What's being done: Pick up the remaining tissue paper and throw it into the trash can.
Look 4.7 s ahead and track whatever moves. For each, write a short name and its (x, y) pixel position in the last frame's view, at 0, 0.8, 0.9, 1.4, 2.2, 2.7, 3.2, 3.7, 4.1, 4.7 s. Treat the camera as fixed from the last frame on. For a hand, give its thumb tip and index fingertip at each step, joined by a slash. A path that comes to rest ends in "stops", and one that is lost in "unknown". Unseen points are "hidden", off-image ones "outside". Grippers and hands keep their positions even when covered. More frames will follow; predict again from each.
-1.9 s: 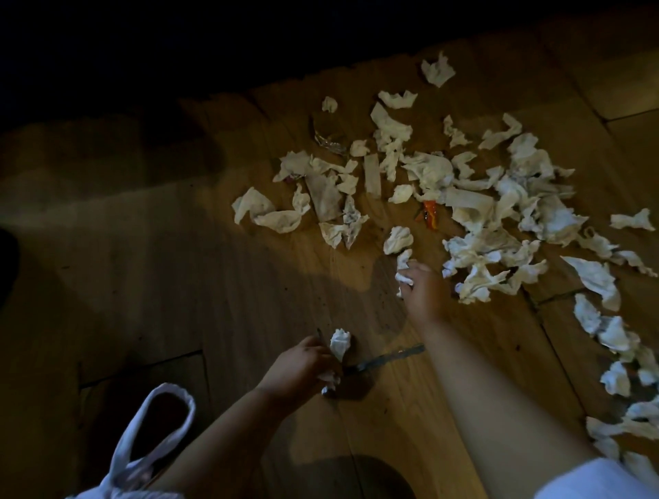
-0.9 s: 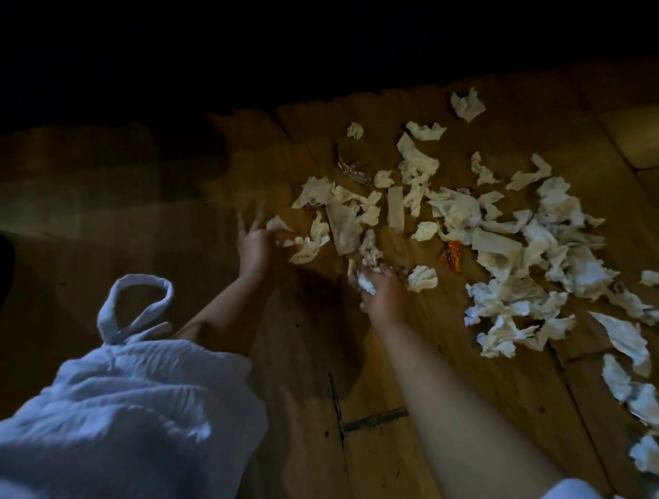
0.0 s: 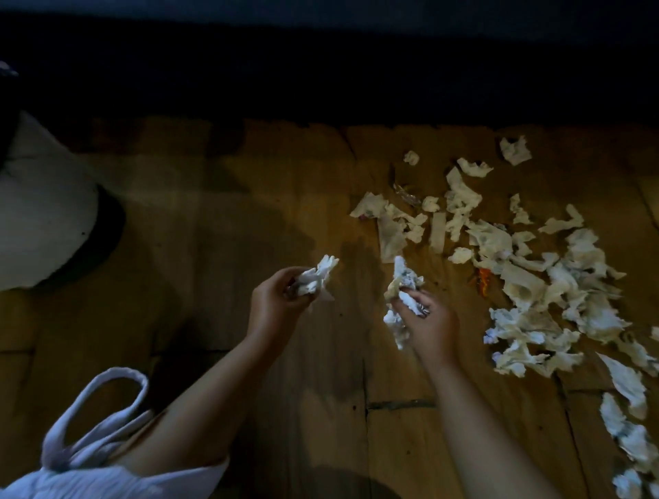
crumpled white tissue bunch: (314, 278) outside outside hidden hidden hidden hidden hidden hidden hidden
crumpled white tissue bunch: (404, 298) outside outside hidden hidden hidden hidden hidden hidden hidden
large white tissue bunch: outside outside outside outside outside outside outside outside outside (626, 494)
small white tissue bunch: (626, 430) (626, 430) (626, 430) (626, 430) (626, 430) (626, 430) (626, 430) (621, 454) (611, 482) outside
left hand: (315, 294)/(309, 265) outside outside outside (536, 480)/(532, 468) (581, 495)/(573, 476) outside outside/(658, 465) (619, 493)/(629, 475) outside
right hand: (392, 301)/(399, 292) outside outside outside outside outside outside outside outside outside

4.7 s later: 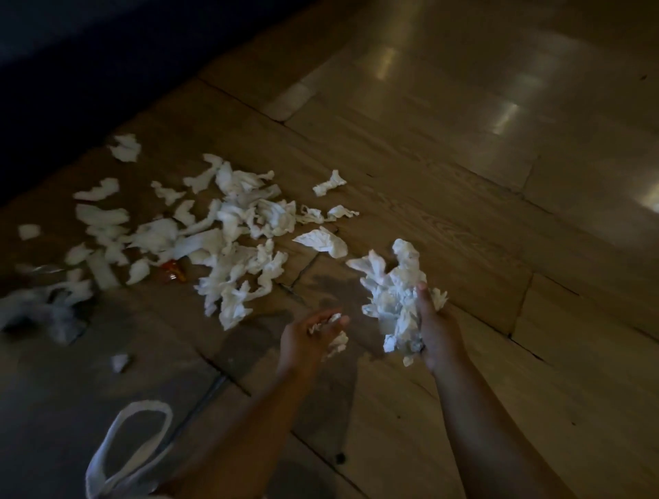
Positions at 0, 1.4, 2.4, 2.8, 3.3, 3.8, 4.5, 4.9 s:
twisted white tissue bunch: hidden hidden hidden (383, 297) (383, 297) (363, 285) (328, 288) (387, 264)

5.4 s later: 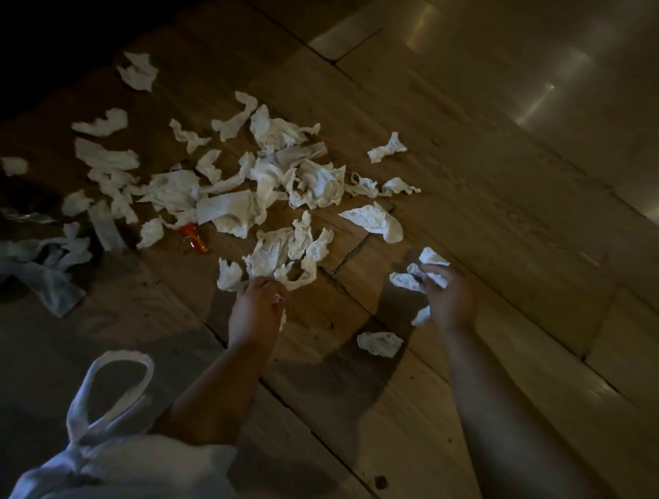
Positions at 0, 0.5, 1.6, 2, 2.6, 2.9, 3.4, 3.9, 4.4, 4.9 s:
twisted white tissue bunch: (424, 278) (386, 294) (348, 248) (350, 248) (142, 423) hidden hidden hidden hidden hidden
crumpled white tissue clump: (283, 257) (279, 262) (262, 218) (263, 239) outside hidden hidden hidden hidden hidden
left hand: (280, 300)/(285, 289) (275, 293)/(259, 256) (246, 221)/(230, 193) (262, 249)/(246, 254) outside unknown
right hand: (425, 279)/(422, 263) (378, 324)/(370, 302) (354, 255)/(348, 246) (353, 256)/(348, 244) (101, 416)/(128, 395) unknown

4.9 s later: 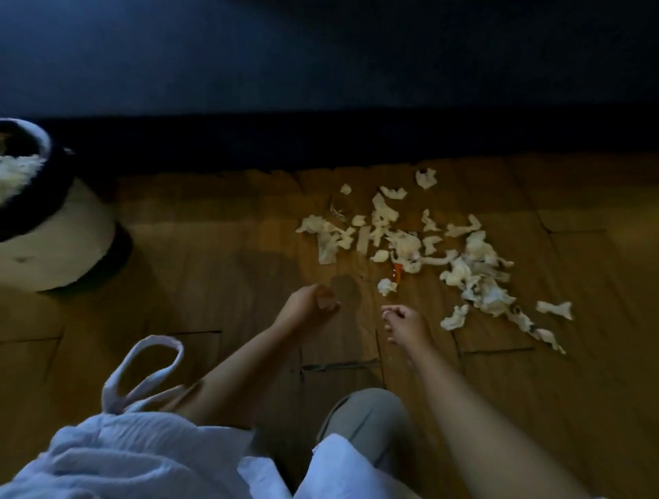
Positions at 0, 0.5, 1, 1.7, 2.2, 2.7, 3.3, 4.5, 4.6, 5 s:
orange wrapper: (397, 273) (397, 273) (397, 273) hidden hidden hidden hidden hidden hidden outside
white tissue wad: (455, 317) (455, 317) (456, 312) (470, 278) (438, 273) (399, 250) (394, 265) (13, 128) outside outside
thin grey-white tissue bunch: (324, 236) (324, 236) (324, 236) (324, 236) (324, 236) (327, 235) (344, 259) (14, 177) outside outside
left hand: (339, 303)/(332, 292) (370, 299)/(364, 283) (389, 291)/(386, 268) (395, 279)/(398, 273) (392, 288)/(399, 281) (341, 237)/(334, 232) (342, 249)/(339, 243) outside outside outside
right hand: (386, 311)/(379, 310) (388, 325)/(395, 307) (451, 307)/(454, 306) (470, 278)/(471, 273) (435, 283)/(431, 276) (393, 258)/(396, 248) (388, 265)/(391, 255) (14, 128)/(35, 122) outside outside

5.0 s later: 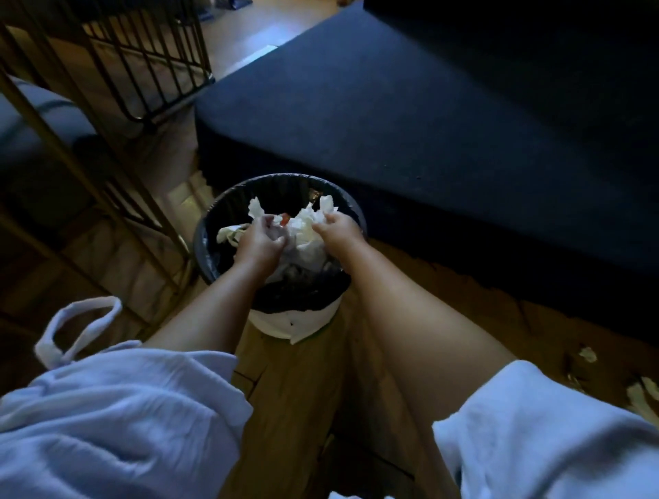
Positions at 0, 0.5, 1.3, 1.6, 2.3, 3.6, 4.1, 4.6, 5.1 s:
orange wrapper: (283, 219) (282, 236) hidden hidden hidden hidden hidden hidden hidden
white tissue wad: (312, 226) (310, 244) hidden hidden hidden hidden hidden hidden hidden
thin grey-white tissue bunch: (270, 231) (279, 254) hidden hidden hidden hidden hidden hidden hidden
long white tissue bunch: outside outside outside outside outside outside outside outside (632, 489)
white tissue strip: hidden hidden outside outside outside outside (550, 490) (525, 457) (503, 461)
left hand: (287, 231)/(272, 211) (286, 244)/(287, 233) (565, 469)/(547, 439) outside outside outside outside outside/(631, 496) outside/(590, 457)
right hand: (311, 220)/(314, 219) (317, 210)/(322, 228) (586, 468)/(568, 463) outside outside outside outside outside outside/(657, 487)

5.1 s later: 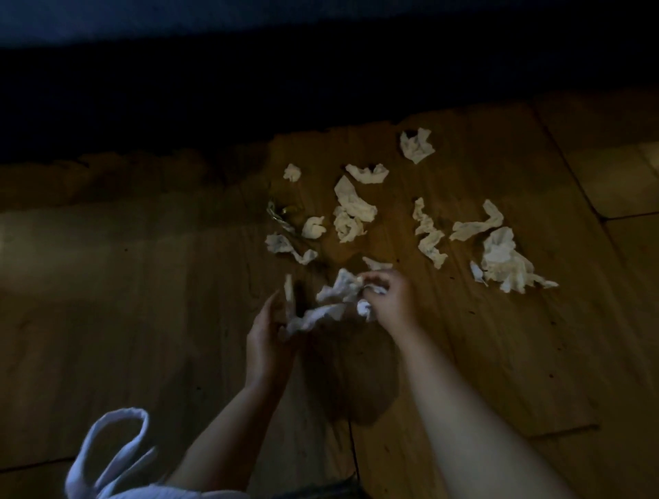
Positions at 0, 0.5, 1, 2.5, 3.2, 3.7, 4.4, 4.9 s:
long white tissue bunch: (352, 291) (367, 288) (367, 288) outside hidden hidden hidden hidden
white tissue strip: (309, 319) (319, 257) (316, 272) outside hidden hidden hidden hidden
crumpled white tissue: (509, 263) (509, 263) (509, 263) (509, 263) (509, 263) (509, 263) (496, 258) (435, 238)
left hand: (300, 330)/(282, 293) (291, 227)/(290, 217) (293, 288)/(292, 279) outside outside (260, 277)/(259, 275) (374, 268)/(363, 246) (321, 222)/(323, 218)
right hand: (362, 290)/(358, 278) (382, 287)/(373, 277) (377, 292)/(381, 280) outside outside (325, 288)/(308, 284) (469, 273)/(475, 247) (426, 247)/(433, 232)

